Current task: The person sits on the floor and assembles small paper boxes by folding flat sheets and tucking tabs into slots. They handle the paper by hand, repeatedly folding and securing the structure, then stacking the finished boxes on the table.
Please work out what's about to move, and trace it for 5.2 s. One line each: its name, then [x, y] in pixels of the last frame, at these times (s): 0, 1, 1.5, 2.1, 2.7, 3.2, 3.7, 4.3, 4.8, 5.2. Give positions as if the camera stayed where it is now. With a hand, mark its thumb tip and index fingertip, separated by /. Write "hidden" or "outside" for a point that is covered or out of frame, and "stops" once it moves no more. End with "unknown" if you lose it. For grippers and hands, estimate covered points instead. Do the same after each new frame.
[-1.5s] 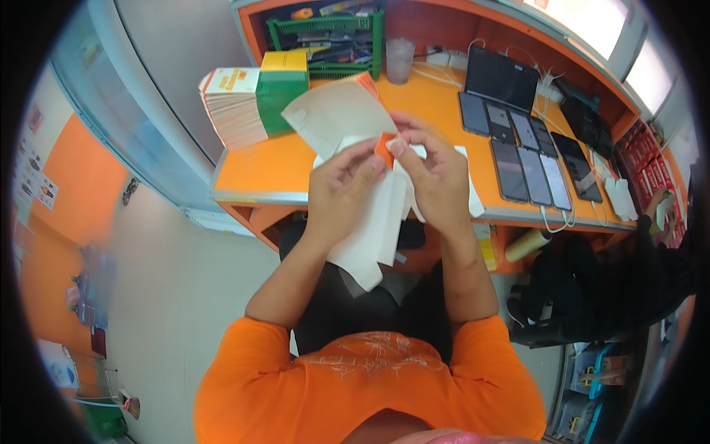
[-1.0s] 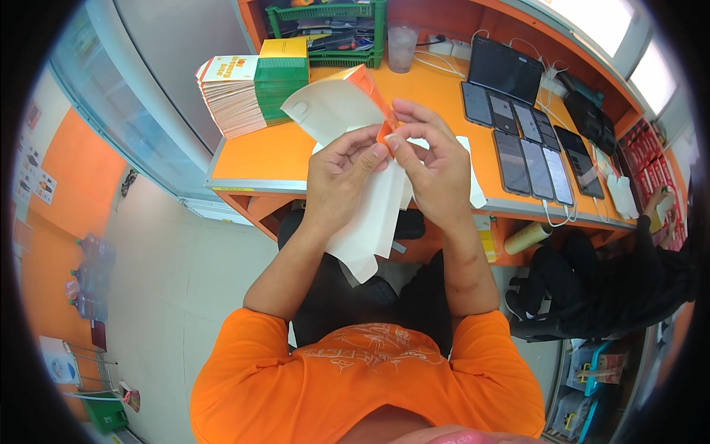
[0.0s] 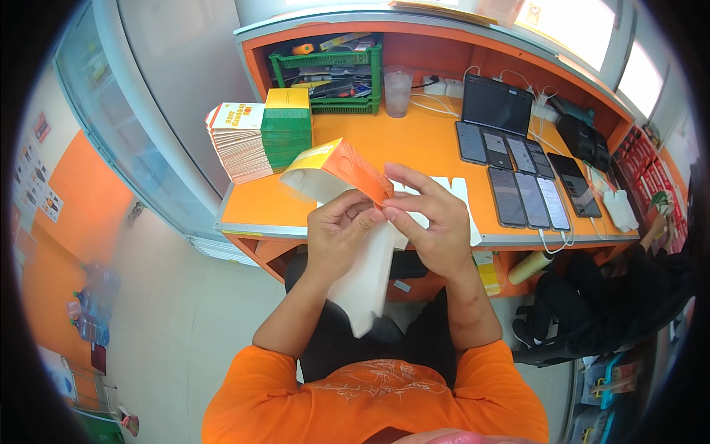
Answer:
printed paper food box: [361, 222] [345, 254] [319, 193] [326, 221] [320, 240] [307, 203] [389, 182] [382, 200] [370, 213] [374, 213]
left hand: [378, 212]/[375, 189] [326, 208]/[368, 184] [351, 180]/[347, 167] [358, 212]/[350, 195] [341, 228]/[347, 212] [356, 218]/[356, 195] [388, 201]/[387, 192] [366, 177]/[367, 162] [385, 193]/[384, 178] [384, 198]/[381, 186]
right hand: [390, 216]/[383, 196] [390, 220]/[418, 176] [376, 213]/[382, 184] [388, 206]/[386, 195] [382, 216]/[379, 199] [368, 235]/[385, 183] [416, 185]/[420, 165] [408, 183]/[409, 168] [406, 183]/[397, 178] [400, 186]/[392, 179]

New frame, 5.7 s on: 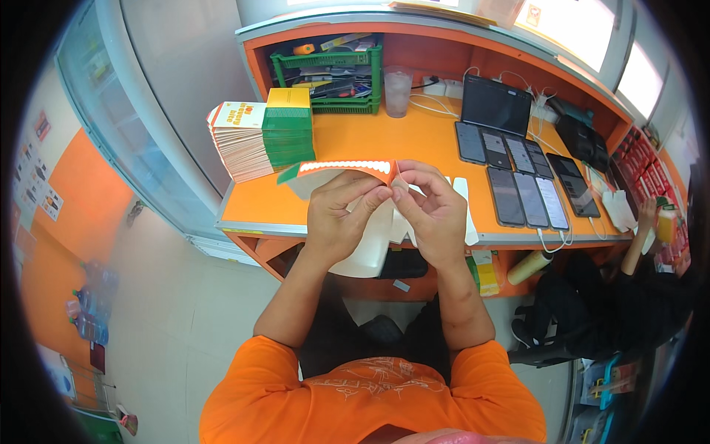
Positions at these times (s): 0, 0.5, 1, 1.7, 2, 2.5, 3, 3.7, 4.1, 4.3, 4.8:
printed paper food box: [372, 213] [362, 211] [358, 210] [402, 219] [375, 187] [379, 189] [376, 186] [378, 190] [369, 201] [377, 248] [378, 263]
left hand: [387, 196]/[386, 182] [384, 199]/[384, 185] [381, 196]/[378, 183] [391, 250]/[396, 222] [358, 198]/[346, 199] [353, 197]/[346, 199] [358, 204]/[360, 200] [364, 206]/[355, 184] [340, 186]/[337, 171] [357, 188]/[363, 196] [363, 194]/[372, 215]
right hand: [397, 188]/[396, 178] [392, 197]/[389, 186] [393, 203]/[389, 186] [386, 170]/[382, 162] [390, 213]/[384, 199] [379, 212]/[380, 206] [375, 210]/[377, 205] [377, 217]/[371, 211] [385, 209]/[377, 179] [427, 171]/[411, 187] [408, 185]/[408, 216]

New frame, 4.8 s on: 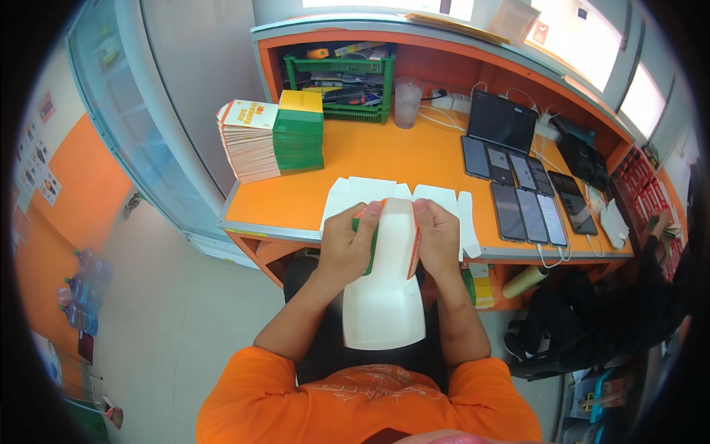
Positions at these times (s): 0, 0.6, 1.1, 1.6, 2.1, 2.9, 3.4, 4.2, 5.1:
printed paper food box: [386, 272] [398, 278] [378, 234] [304, 81] [278, 101] [286, 116] [284, 121] [262, 118] [279, 108]
printed paper food box: hidden hidden hidden [371, 216] [371, 216] [371, 216] [371, 216] [371, 216] [415, 214]
left hand: [376, 203]/[382, 224] [382, 221]/[392, 233] [286, 188]/[331, 167] [237, 54]/[247, 53] [237, 92]/[233, 95] [279, 113]/[281, 107] [273, 122]/[275, 108] [248, 125]/[254, 124] [339, 230]/[335, 224]
right hand: [419, 196]/[417, 227] [445, 205]/[431, 229] [430, 249]/[392, 236] [316, 106]/[321, 53] [278, 109]/[290, 81] [277, 100]/[291, 94] [277, 101]/[298, 103] [286, 62]/[291, 68] [359, 231]/[365, 231]

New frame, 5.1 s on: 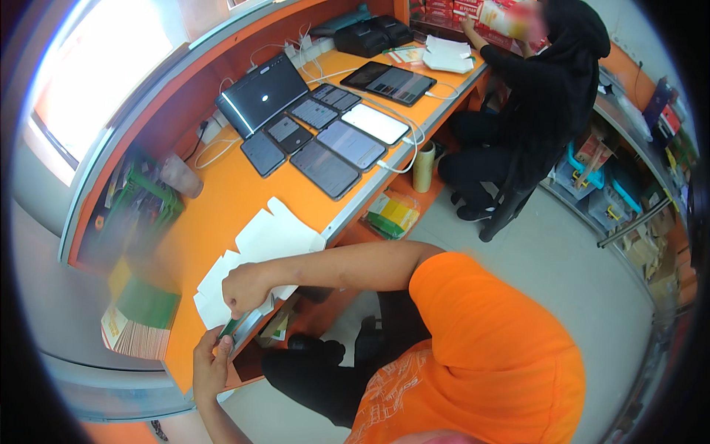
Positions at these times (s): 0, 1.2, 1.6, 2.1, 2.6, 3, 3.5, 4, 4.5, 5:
printed paper food box: [257, 261] [246, 254] [248, 259] [251, 264] [236, 279] [205, 302] [191, 323] [187, 332] [206, 315] [185, 281]
left hand: [226, 337]/[224, 331] [226, 322]/[225, 316] [220, 330]/[220, 327] [226, 328]/[216, 320] [181, 317]/[179, 308] [164, 302]/[165, 295] [163, 336]/[158, 324] [175, 340]/[171, 328] [129, 324]/[150, 292] [131, 318]/[148, 273]
right hand: [240, 318]/[246, 311] [231, 311]/[228, 299] [231, 326]/[234, 311] [231, 314]/[230, 310] [205, 294]/[196, 286] [184, 304]/[179, 290] [182, 321]/[174, 318] [187, 328]/[178, 330] [205, 295]/[189, 275] [193, 249]/[196, 236]

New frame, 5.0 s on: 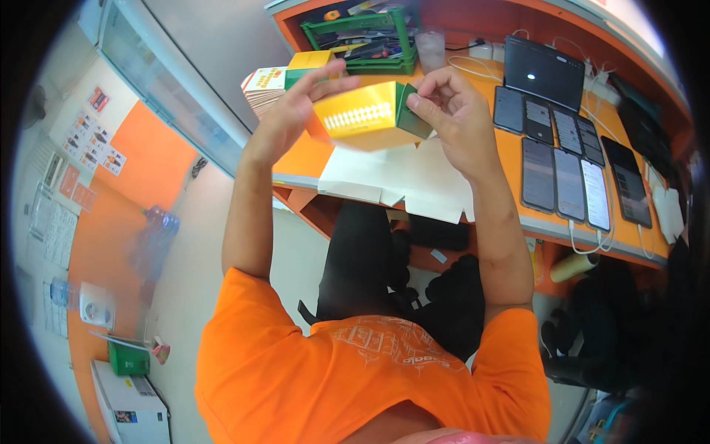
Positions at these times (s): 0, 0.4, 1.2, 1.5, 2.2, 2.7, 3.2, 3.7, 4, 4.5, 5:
printed paper food box: [375, 113] [375, 127] [333, 79] [329, 57] [315, 88] [306, 92] [293, 82] [290, 86] [316, 80] [423, 138] [349, 109]
pile of flat white box sheets: [405, 180] [405, 180] [405, 180] [405, 180] [405, 180] [405, 180] [405, 180] [405, 192] [415, 163] [436, 151] [436, 151]
left hand: [301, 86]/[348, 78] [335, 127]/[345, 115] [322, 59]/[317, 38] [325, 62]/[325, 46] [305, 103]/[317, 100] [306, 108]/[315, 96] [281, 100]/[278, 80] [221, 93]/[221, 88] [272, 109]/[274, 100] [374, 196]/[390, 184] [359, 107]/[362, 99]
right hand: [408, 103]/[420, 98] [406, 112]/[422, 97] [356, 40]/[365, 29] [343, 48]/[344, 41] [327, 111]/[331, 107] [325, 116]/[326, 113] [301, 154]/[303, 115] [374, 232]/[376, 207] [390, 198]/[393, 172] [446, 164]/[452, 145] [378, 178]/[378, 156]

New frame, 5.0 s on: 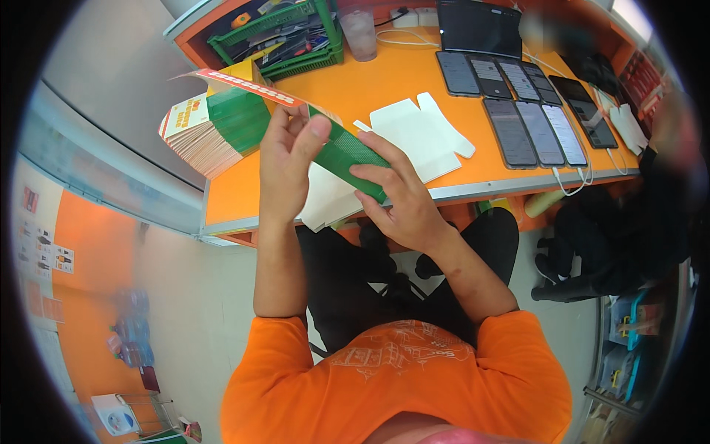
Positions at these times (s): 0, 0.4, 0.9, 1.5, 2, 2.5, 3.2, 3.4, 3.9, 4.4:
printed paper food box: [305, 122] [337, 95] [329, 107] [321, 166] [316, 177] [296, 193] [277, 191] [291, 128] [324, 119] [369, 94]
left hand: [321, 117]/[317, 105] [344, 114]/[349, 110] [325, 104]/[325, 96] [344, 156]/[339, 139] [324, 163]/[317, 147] [311, 160]/[306, 149] [317, 154]/[302, 141] [350, 155]/[338, 126] [289, 151]/[299, 130] [295, 146]/[278, 125]
right hand: [361, 194]/[359, 169] [357, 164]/[374, 144] [377, 148]/[385, 125] [381, 163]/[378, 153] [364, 173]/[374, 161] [357, 178]/[364, 166] [364, 168]/[358, 157] [381, 181]/[362, 140] [395, 116]/[396, 92] [413, 145]/[409, 120]

